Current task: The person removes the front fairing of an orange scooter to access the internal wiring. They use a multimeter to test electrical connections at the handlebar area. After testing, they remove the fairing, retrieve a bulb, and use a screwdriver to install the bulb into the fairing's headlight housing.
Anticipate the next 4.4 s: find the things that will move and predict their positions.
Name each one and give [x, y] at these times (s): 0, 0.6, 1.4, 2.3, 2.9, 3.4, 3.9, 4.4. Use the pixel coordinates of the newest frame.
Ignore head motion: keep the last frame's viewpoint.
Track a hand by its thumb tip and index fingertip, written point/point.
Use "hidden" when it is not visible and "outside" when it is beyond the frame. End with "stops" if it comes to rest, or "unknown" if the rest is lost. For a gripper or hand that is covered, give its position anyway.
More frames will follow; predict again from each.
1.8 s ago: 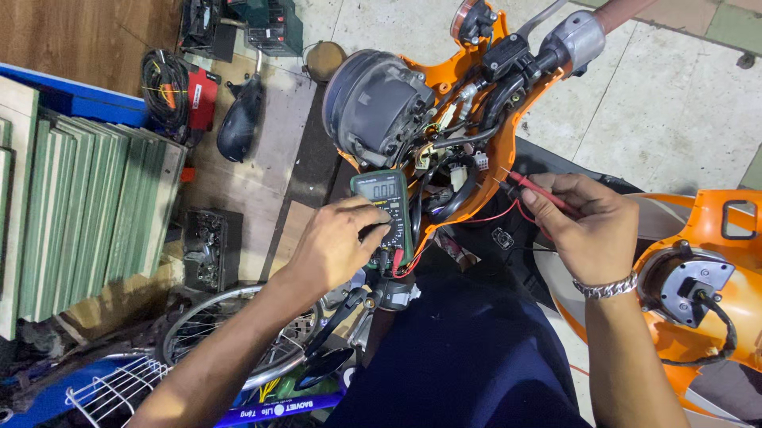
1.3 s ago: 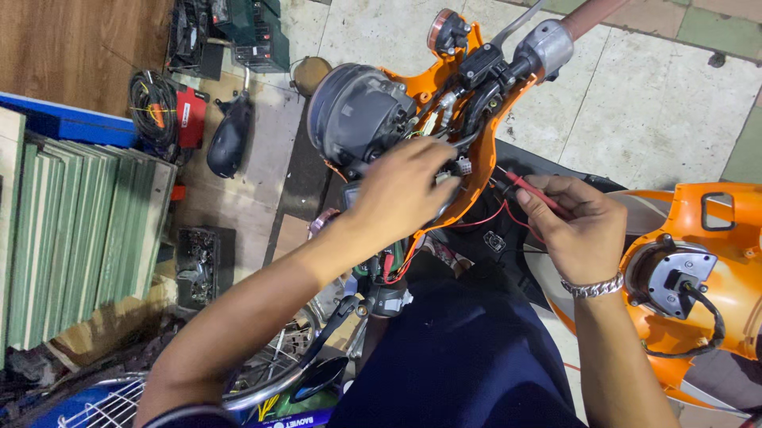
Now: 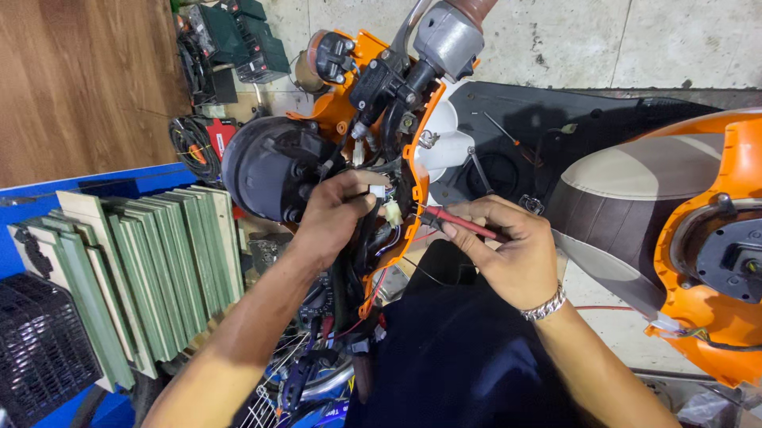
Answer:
red multimeter test probe: [462, 222] [465, 226] [414, 220] [387, 224] [385, 225] [385, 218] [395, 210] [396, 213]
black multimeter test probe: [438, 224] [441, 227] [399, 225] [380, 231] hidden hidden hidden hidden
white multi-pin wiring connector: [377, 191] [378, 191] [388, 200] [393, 200] [391, 202] [390, 203] [397, 200] [403, 196]
left hand: [374, 202]/[387, 185] [373, 200]/[385, 183] [394, 220]/[395, 186] [398, 218]/[399, 181] [407, 225]/[403, 191] [402, 225]/[402, 195] [387, 182]/[401, 193] [388, 170]/[397, 184]
right hand: [449, 228]/[454, 213] [452, 230]/[451, 213] [410, 227]/[410, 208] [390, 232]/[386, 213] [388, 232]/[387, 217] [387, 227]/[392, 212] [397, 214]/[404, 205] [400, 226]/[391, 200]

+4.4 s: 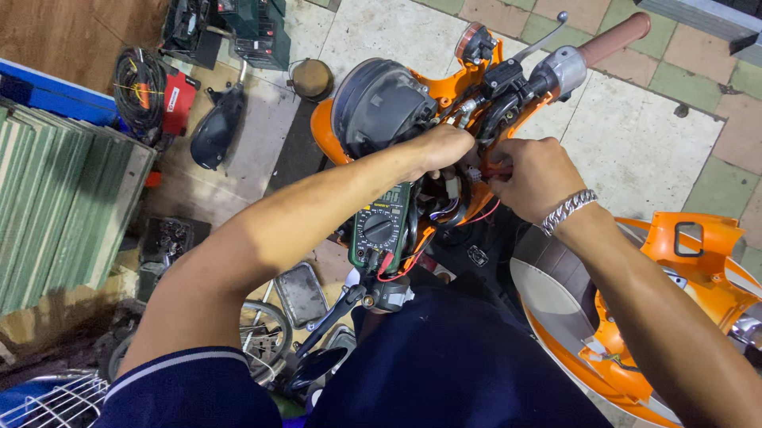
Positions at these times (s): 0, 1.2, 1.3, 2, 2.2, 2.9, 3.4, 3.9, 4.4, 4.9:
red multimeter test probe: [495, 170] [496, 174] [497, 174] [558, 221] [513, 234] [402, 229] [439, 261] [453, 265] [454, 274] [452, 276]
black multimeter test probe: hidden hidden hidden [536, 219] [489, 231] [453, 253] [427, 269] [438, 273] [436, 281] [436, 283]
left hand: [470, 147]/[469, 162] [469, 149]/[460, 164] [467, 150]/[460, 165] [426, 162]/[443, 154] [437, 167]/[445, 153] [458, 176]/[465, 176] [475, 179]/[467, 164] [467, 155]/[458, 156] [459, 149]/[460, 160] [482, 169]/[468, 166]
right hand: [495, 181]/[493, 159] [492, 184]/[496, 168] [493, 183]/[495, 169] [548, 227]/[554, 220] [501, 239]/[506, 221] [408, 232]/[408, 209] [435, 266]/[435, 208] [452, 270]/[457, 211] [453, 280]/[455, 224] [453, 283]/[455, 229]

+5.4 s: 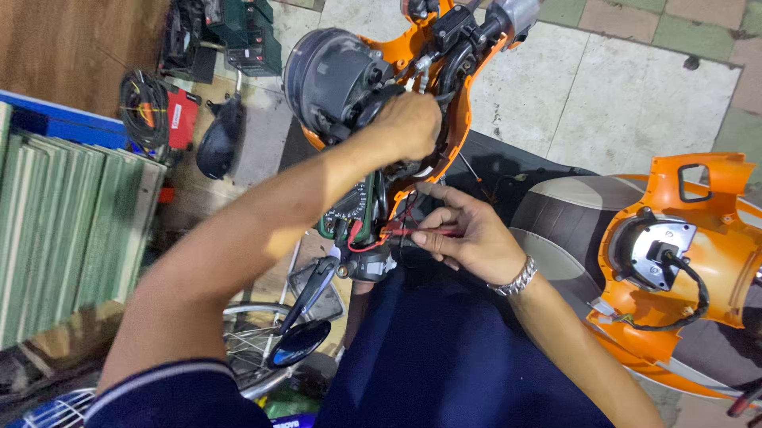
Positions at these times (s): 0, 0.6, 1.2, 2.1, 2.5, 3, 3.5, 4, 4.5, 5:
red multimeter test probe: [421, 233] [454, 228] [457, 206] [447, 194] [442, 193] [440, 192] [439, 192] [444, 182] [445, 180] [481, 135]
black multimeter test probe: [406, 241] [438, 236] [444, 214] [440, 201] [437, 203] [435, 202] [434, 201] [436, 189] [436, 188] [467, 140]
white multi-pin wiring connector: hidden [412, 148] [421, 140] [428, 135] [437, 129] [438, 118] [429, 127] stops
left hand: [425, 138]/[422, 137] [408, 157]/[411, 145] [419, 155]/[418, 130] [428, 150]/[423, 134] [437, 145]/[429, 136] [433, 130]/[434, 123] [430, 144]/[427, 122] [415, 149]/[427, 129] [415, 153]/[425, 132] [435, 148]/[440, 131]
right hand: [416, 238]/[415, 189] [453, 232]/[440, 190] [456, 214]/[439, 176] [454, 204]/[449, 193] [452, 205]/[445, 191] [450, 203]/[444, 192] [448, 203]/[442, 190] [448, 192]/[444, 181] [448, 191]/[443, 178] [479, 146]/[479, 136]

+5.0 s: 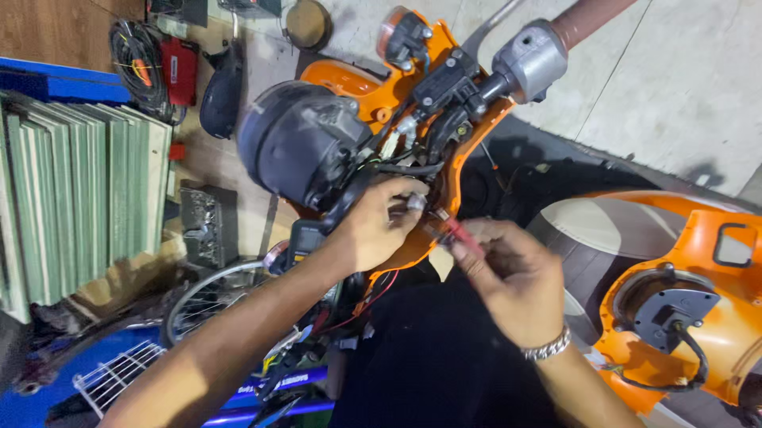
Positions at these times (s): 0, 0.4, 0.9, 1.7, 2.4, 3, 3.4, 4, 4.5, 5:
red multimeter test probe: [463, 235] [442, 231] [436, 234] [422, 239] [416, 237] [420, 234] [420, 239] [443, 243] [431, 244] [427, 239]
black multimeter test probe: [446, 240] [427, 239] [421, 236] [408, 243] [410, 253] [412, 260] [408, 266] [430, 242] [420, 246] [417, 242]
left hand: [419, 217]/[427, 194] [414, 211]/[426, 181] [421, 208]/[430, 184] [423, 212]/[428, 185] [426, 210]/[428, 182] [420, 213]/[428, 192] [424, 208]/[425, 183] [407, 212]/[433, 189] [397, 214]/[418, 197] [404, 214]/[422, 197]
right hand: [459, 251]/[461, 235] [438, 247]/[449, 222] [428, 242]/[439, 221] [418, 242]/[422, 229] [413, 243]/[418, 229] [417, 239]/[415, 223] [401, 271]/[421, 242] [439, 256]/[444, 223] [430, 252]/[437, 236] [426, 247]/[427, 228]

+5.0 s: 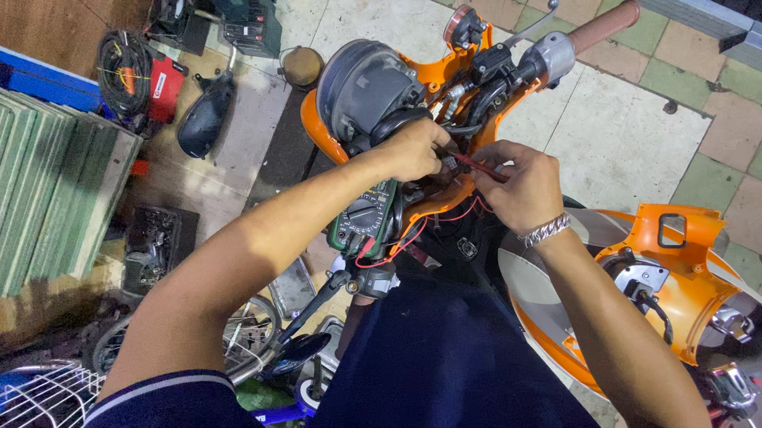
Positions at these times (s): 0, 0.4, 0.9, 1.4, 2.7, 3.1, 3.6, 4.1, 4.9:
red multimeter test probe: [480, 166] [478, 167] [474, 166] [470, 162] [478, 120] [476, 120] [476, 121] [469, 124] [477, 129]
black multimeter test probe: [470, 170] [468, 170] hidden hidden [559, 171] [491, 173] [488, 167] [483, 147] [489, 152]
white multi-pin wiring connector: [449, 163] [450, 163] [450, 162] [451, 162] [456, 147] [459, 147] [457, 147] [455, 148] [456, 158]
left hand: [440, 169]/[455, 157] [442, 166]/[456, 151] [448, 173]/[456, 153] [450, 172]/[463, 154] [461, 147]/[460, 148] [461, 150]/[459, 149] [456, 150]/[463, 149] [457, 149]/[464, 140] [448, 152]/[464, 151]
right hand: [479, 173]/[480, 157] [476, 172]/[481, 159] [479, 170]/[482, 162] [476, 168]/[480, 161] [554, 182]/[564, 167] [484, 170]/[491, 162] [479, 162]/[483, 155] [469, 149]/[475, 135] [471, 144]/[481, 138]

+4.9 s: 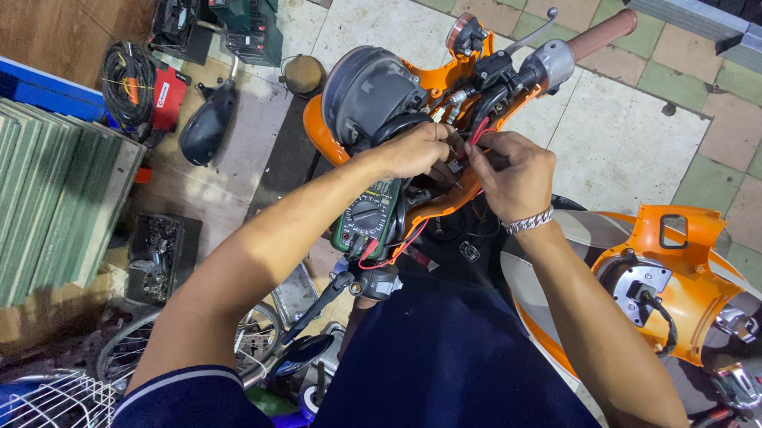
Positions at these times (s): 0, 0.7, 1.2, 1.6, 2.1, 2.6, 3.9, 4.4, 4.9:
red multimeter test probe: [476, 133] [478, 134] [478, 133] [478, 134] [478, 135] [476, 135] [551, 165] [525, 208] hidden
black multimeter test probe: [488, 156] [489, 161] [489, 159] [488, 159] [489, 161] [488, 162] [501, 215] hidden hidden
left hand: [448, 157]/[464, 155] [445, 157]/[463, 157] [444, 158]/[463, 155] [444, 158]/[463, 156] [444, 158]/[464, 156] [443, 159]/[463, 156] [454, 162]/[457, 150] [542, 242]/[555, 225] [580, 342]/[596, 323]
right hand: [471, 148]/[480, 142] [470, 150]/[482, 145] [468, 150]/[480, 143] [469, 151]/[480, 144] [469, 152]/[480, 145] [469, 152]/[479, 146] [538, 173]/[542, 176] [508, 244]/[510, 233] [638, 378]/[645, 368]

